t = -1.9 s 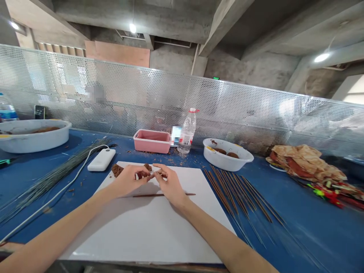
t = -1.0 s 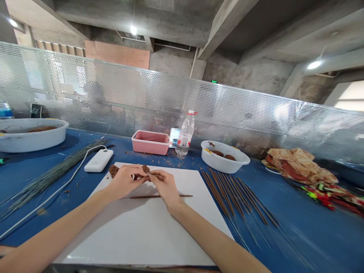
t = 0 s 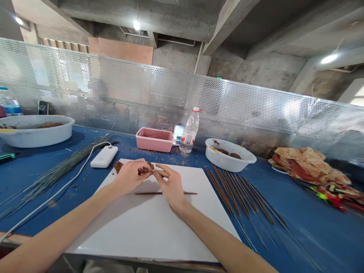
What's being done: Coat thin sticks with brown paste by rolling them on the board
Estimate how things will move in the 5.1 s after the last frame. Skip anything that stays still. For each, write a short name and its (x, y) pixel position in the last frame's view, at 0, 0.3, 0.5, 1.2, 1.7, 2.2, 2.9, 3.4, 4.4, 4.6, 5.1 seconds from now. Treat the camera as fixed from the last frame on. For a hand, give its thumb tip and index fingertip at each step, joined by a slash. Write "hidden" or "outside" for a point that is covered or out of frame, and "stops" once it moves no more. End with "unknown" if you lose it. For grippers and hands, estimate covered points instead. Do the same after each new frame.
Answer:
paste-coated thin stick: (160, 193) (160, 193) (160, 193) (160, 193) (160, 193) (160, 193) (190, 193) (219, 220) (254, 193) (258, 198) (204, 209)
small brown paste piece: (144, 171) (143, 171) (140, 171) (144, 169) (140, 169) (129, 170) (126, 165) (139, 167) (143, 171) (143, 172) (147, 176)
left hand: (151, 171)/(149, 174) (150, 170)/(149, 175) (150, 171)/(147, 176) (152, 171)/(147, 178) (150, 171)/(147, 178) (134, 162)/(130, 168) (131, 151)/(129, 158) (150, 165)/(146, 171) (152, 171)/(149, 176) (153, 173)/(149, 177) (157, 177)/(149, 184)
right hand: (154, 172)/(151, 165) (153, 171)/(151, 165) (153, 171)/(152, 163) (154, 175)/(148, 163) (155, 176)/(146, 165) (138, 187)/(138, 188) (128, 203)/(126, 209) (214, 256)/(209, 258) (289, 213)/(286, 212) (291, 218)/(289, 218) (231, 258)/(219, 261)

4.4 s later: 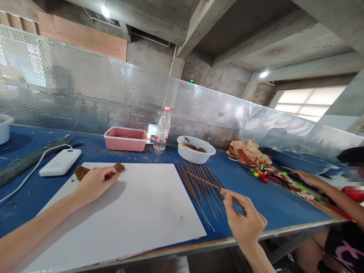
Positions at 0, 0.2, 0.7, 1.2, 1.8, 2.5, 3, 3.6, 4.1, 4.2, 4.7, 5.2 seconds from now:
paste-coated thin stick: (204, 181) (206, 184) (163, 202) (150, 209) (139, 215) (139, 215) (139, 215) (139, 215) (139, 215) (148, 204) (161, 190) (203, 180)
small brown paste piece: (109, 176) (109, 176) (114, 180) (119, 182) (159, 178) (161, 183) (161, 183) (161, 178) hidden hidden hidden hidden
left hand: (119, 174)/(116, 180) (120, 176)/(117, 181) (124, 179)/(117, 188) (129, 184)/(127, 188) (164, 185)/(162, 181) (165, 185)/(166, 187) (164, 184)/(166, 188) (165, 181)/(167, 181) (153, 161)/(152, 168) (151, 159)/(148, 165) (150, 165)/(148, 172) (155, 171)/(152, 172)
right hand: (228, 193)/(226, 192) (229, 196)/(227, 196) (184, 239)/(174, 245) unknown

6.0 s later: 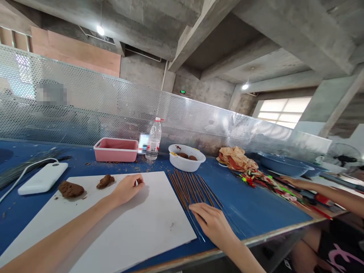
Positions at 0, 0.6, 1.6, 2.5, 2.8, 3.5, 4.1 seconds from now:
left hand: (146, 184)/(143, 184) (148, 182)/(143, 186) (149, 184)/(144, 186) (141, 176)/(140, 181) (142, 176)/(138, 183) (141, 178)/(138, 182) (141, 181)/(140, 186)
right hand: (197, 210)/(188, 209) (199, 213)/(186, 204) (198, 207)/(194, 207) (138, 191)/(140, 189) (140, 183)/(140, 190) (138, 188)/(144, 190) (138, 190)/(144, 191)

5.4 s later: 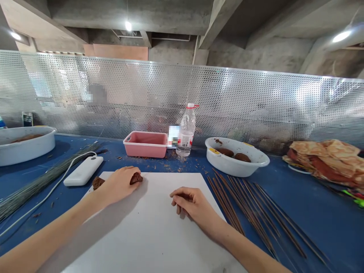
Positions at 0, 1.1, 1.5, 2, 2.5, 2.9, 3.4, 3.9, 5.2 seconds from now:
medium brown paste lump: (136, 178) (161, 208) (160, 202) (151, 183) (143, 176) (140, 177) (139, 177) (142, 181) (139, 181)
short brown paste roll: hidden hidden hidden (172, 197) (177, 199) (185, 200) (180, 212) (185, 199) (181, 198)
left hand: (138, 180)/(140, 178) (161, 211)/(170, 208) (163, 209)/(167, 205) (159, 187)/(159, 184) (149, 178)/(152, 171) (144, 178)/(148, 171) (140, 180)/(148, 174) (142, 184)/(150, 182) (165, 203)/(174, 209)
right hand: (172, 197)/(170, 200) (165, 212)/(171, 219) (168, 207)/(170, 214) (169, 202)/(164, 200) (171, 198)/(165, 194) (168, 206)/(169, 197) (169, 213)/(164, 214) (173, 201)/(170, 193) (175, 197)/(169, 199)

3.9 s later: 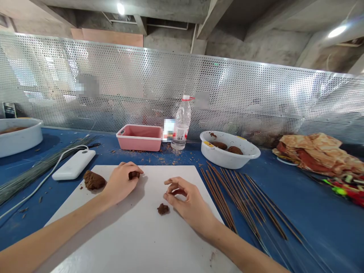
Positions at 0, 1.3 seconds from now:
left hand: (135, 177)/(143, 176) (157, 195)/(165, 201)

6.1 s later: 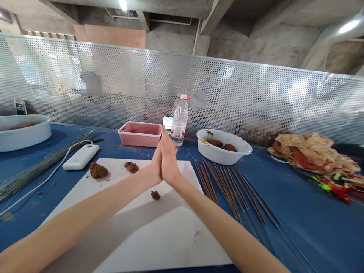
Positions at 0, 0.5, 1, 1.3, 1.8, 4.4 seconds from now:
short brown paste roll: hidden hidden (170, 154) (167, 156) (167, 166) hidden

